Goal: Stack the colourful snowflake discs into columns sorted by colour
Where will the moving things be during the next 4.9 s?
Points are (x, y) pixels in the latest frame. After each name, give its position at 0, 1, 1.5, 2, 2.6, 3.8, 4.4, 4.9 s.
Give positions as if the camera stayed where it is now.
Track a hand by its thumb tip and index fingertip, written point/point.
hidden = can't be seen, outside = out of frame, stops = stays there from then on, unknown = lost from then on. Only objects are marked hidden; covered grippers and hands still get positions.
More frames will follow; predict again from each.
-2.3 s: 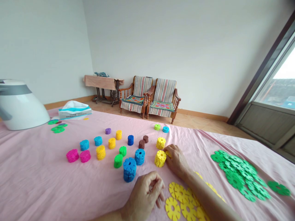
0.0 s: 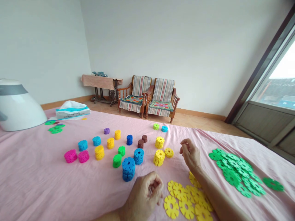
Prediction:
yellow snowflake disc: (171, 206) (171, 206) (171, 206) (171, 204) (161, 177) (169, 150) stops
left hand: (165, 186)/(162, 193) (168, 218)/(176, 198) outside/(174, 199) (171, 219)/(174, 200) (162, 170)/(158, 180) (163, 174)/(161, 184) stops
right hand: (184, 146)/(181, 146) (175, 150)/(171, 152) (173, 150)/(170, 153) (181, 144)/(177, 144) (164, 190)/(161, 169) (169, 153)/(169, 147) (166, 154)/(163, 149) (167, 154)/(164, 150)

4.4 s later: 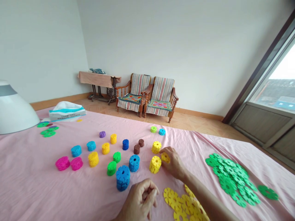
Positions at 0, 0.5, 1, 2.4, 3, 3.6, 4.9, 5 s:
yellow snowflake disc: hidden hidden hidden (159, 185) (160, 185) (167, 156) stops
left hand: (159, 188)/(156, 198) (160, 188)/(156, 197) (160, 189)/(156, 198) (163, 189)/(159, 190) (158, 183)/(156, 183) (157, 182)/(154, 188) (155, 179)/(152, 171) (154, 179)/(152, 171)
right hand: (163, 160)/(160, 155) (164, 160)/(161, 156) (167, 156)/(166, 151) (162, 187)/(159, 184) (165, 196)/(157, 180) (167, 159)/(168, 153) (162, 199)/(151, 183) (163, 199)/(152, 184)

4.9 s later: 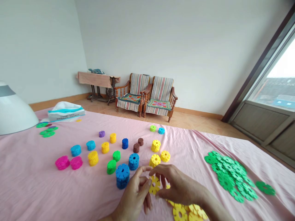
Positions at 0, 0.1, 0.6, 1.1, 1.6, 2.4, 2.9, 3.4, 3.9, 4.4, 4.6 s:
yellow snowflake disc: (154, 184) (155, 185) (171, 147) (166, 154) stops
yellow snowflake disc: hidden hidden hidden hidden hidden hidden hidden hidden (215, 209) (201, 194) (184, 189)
left hand: (154, 177)/(152, 169) (154, 177)/(151, 169) (153, 177)/(153, 176) (153, 178)/(154, 182) (154, 179)/(154, 184) (156, 182)/(154, 186) (156, 182)/(155, 188) (156, 182)/(154, 188) (161, 197)/(162, 201) (161, 197)/(163, 202) (164, 210)/(168, 208)
right hand: (161, 196)/(150, 180) (162, 195)/(151, 182) (169, 151)/(169, 147) (166, 156)/(167, 151) (169, 154)/(167, 150) (164, 168)/(158, 166) (163, 168)/(158, 165) (166, 166)/(159, 161) (197, 193)/(192, 181) (205, 204)/(195, 190) (187, 199)/(179, 185)

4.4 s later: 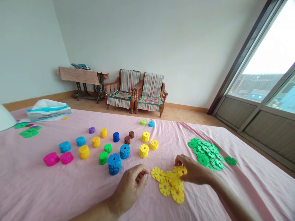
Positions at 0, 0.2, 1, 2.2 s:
yellow snowflake disc: (182, 171) (168, 168) (149, 166) (155, 142)
left hand: (148, 176)/(149, 179) (150, 185)/(153, 183) (148, 171)/(144, 178) (144, 164)/(141, 173)
right hand: (185, 177)/(178, 168) (170, 176)/(165, 167) (152, 166)/(147, 162) (155, 145)/(156, 140)

